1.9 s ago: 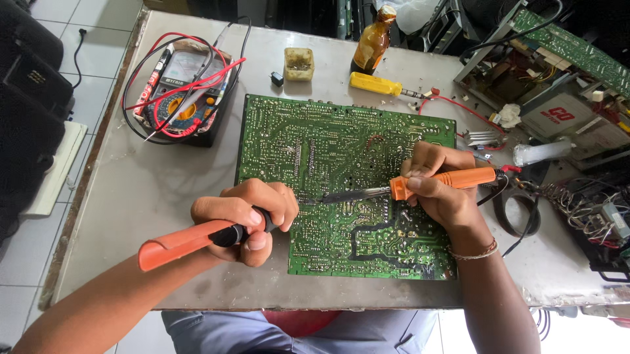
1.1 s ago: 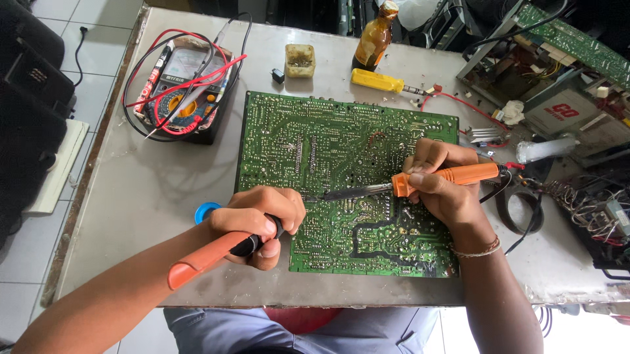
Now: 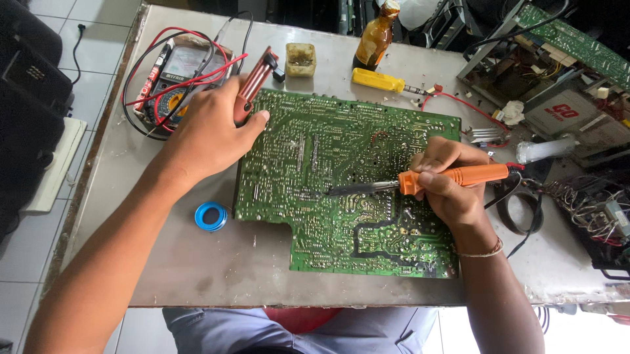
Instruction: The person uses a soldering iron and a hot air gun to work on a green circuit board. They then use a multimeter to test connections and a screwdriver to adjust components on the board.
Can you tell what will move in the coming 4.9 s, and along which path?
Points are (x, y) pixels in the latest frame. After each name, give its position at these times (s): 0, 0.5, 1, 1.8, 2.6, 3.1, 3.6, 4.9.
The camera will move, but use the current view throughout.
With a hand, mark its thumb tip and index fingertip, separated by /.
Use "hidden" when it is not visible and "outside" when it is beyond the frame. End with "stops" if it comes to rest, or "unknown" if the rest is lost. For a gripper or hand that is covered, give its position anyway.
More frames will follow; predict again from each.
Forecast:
red and black desoldering pump: (241, 106) (237, 104) (247, 112) (248, 112) (248, 112) (232, 88) (249, 103) (259, 105)
left hand: (262, 113)/(251, 95) (257, 107)/(243, 101) (265, 118)/(247, 119) (266, 121)/(250, 116) (266, 121)/(250, 116) (249, 91)/(249, 89) (246, 79)/(269, 76) (252, 96)/(273, 68)

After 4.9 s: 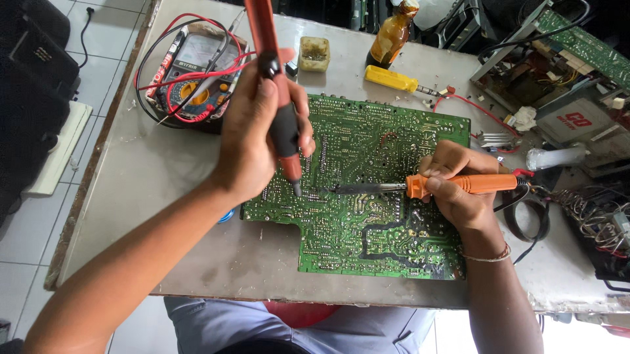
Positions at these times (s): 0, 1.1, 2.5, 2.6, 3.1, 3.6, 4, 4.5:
red and black desoldering pump: (278, 96) (277, 103) (263, 63) (267, 51) (262, 63) (237, 64) (301, 84) (298, 95)
left hand: (271, 87)/(293, 59) (273, 98)/(292, 103) (233, 30)/(269, 42) (235, 12)/(272, 27) outside/(243, 47) outside/(202, 21) (303, 49)/(323, 53) (300, 88)/(311, 72)

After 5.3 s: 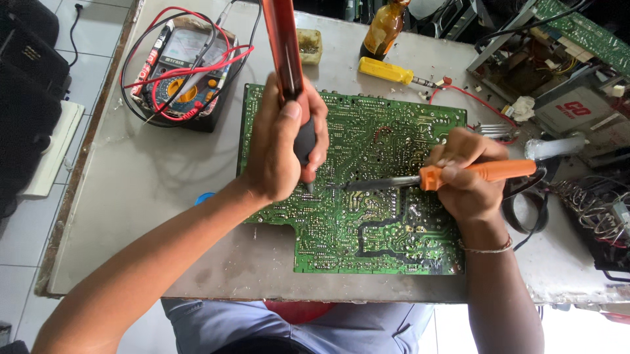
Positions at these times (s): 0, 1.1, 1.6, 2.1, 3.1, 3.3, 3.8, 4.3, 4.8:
orange soldering iron: (433, 177) (425, 176) (425, 175) (426, 176) (427, 175) (427, 173) (428, 173) (420, 184) (417, 186)
red and black desoldering pump: (295, 103) (138, 69) (145, 64) (140, 41) (161, 40) (221, 69) (239, 99) (241, 102) (243, 102)
left hand: (300, 99)/(314, 106) outside/(98, 60) outside/(91, 26) outside/(114, 4) outside/(149, 8) (251, 77)/(254, 73) (269, 109)/(252, 97) stops
right hand: (442, 170)/(457, 173) (436, 171)/(449, 172) (438, 170)/(450, 171) (439, 169)/(450, 172) (440, 169)/(451, 169) (440, 167)/(452, 167) (443, 169)/(452, 169) (431, 180)/(443, 178) (429, 182)/(439, 181)

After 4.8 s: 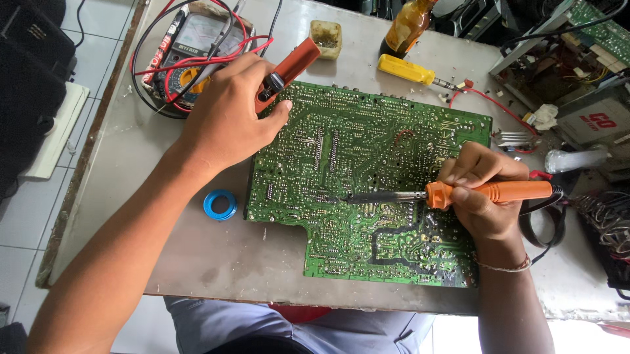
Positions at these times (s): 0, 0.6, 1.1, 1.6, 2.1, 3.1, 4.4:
orange soldering iron: (441, 195) (438, 197) (438, 196) (437, 197) (437, 198) (436, 197) (453, 190)
red and black desoldering pump: (262, 96) (261, 91) (290, 84) (302, 89) (312, 94) (320, 100) (256, 82)
left hand: (286, 102)/(273, 90) (289, 94)/(280, 76) (294, 86)/(320, 74) (312, 86)/(330, 35) (317, 99)/(341, 78) (326, 105)/(342, 102) (232, 73)/(268, 63)
right hand: (455, 192)/(465, 191) (450, 193)/(461, 194) (449, 192)/(460, 194) (448, 193)/(460, 195) (450, 193)/(459, 194) (449, 192)/(459, 194) (465, 183)/(476, 183)

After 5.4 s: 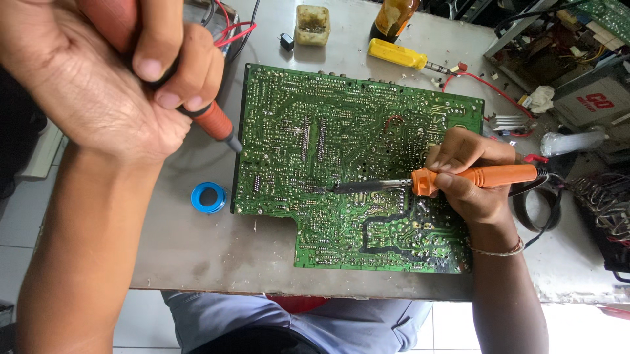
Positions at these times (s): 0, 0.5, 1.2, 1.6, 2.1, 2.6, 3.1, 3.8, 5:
orange soldering iron: (427, 182) (426, 181) (426, 182) (470, 153) (435, 176) (432, 179) stops
red and black desoldering pump: (143, 49) (261, 92) (258, 187) (272, 145) (147, 64) (102, 56) (110, 51) (151, 48) (278, 105)
left hand: outside/(109, 60) (269, 90)/(283, 65) (280, 211)/(293, 179) (291, 172)/(303, 149) (73, 39)/(118, 84) (32, 8)/(57, 51) outside/(82, 33) (97, 2)/(135, 18) (275, 108)/(304, 96)
right hand: (439, 179)/(449, 178) (438, 177)/(449, 178) (437, 178)/(449, 179) (491, 147)/(498, 155) (447, 170)/(458, 171) (444, 174)/(456, 175) stops

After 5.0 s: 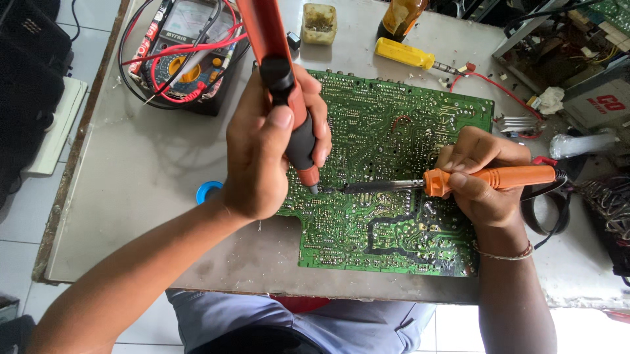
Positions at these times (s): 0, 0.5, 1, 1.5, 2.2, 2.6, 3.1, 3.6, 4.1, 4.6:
orange soldering iron: (439, 182) (440, 182) (468, 166) (442, 182) stops
red and black desoldering pump: (288, 103) (300, 121) (280, 105) (224, 71) (240, 82) (256, 90) (262, 92) (292, 106) (277, 92) (228, 94)
left hand: (285, 106)/(314, 94) (301, 135)/(315, 132) (271, 99)/(302, 93) (201, 63)/(240, 54) (222, 73)/(258, 64) (241, 81)/(275, 73) (247, 83)/(280, 73) (291, 107)/(308, 94) (268, 79)/(299, 81) (97, 38)/(235, 123)
right hand: (451, 177)/(464, 178) (452, 177)/(465, 178) (489, 162)/(498, 160) (454, 176)/(467, 175) stops

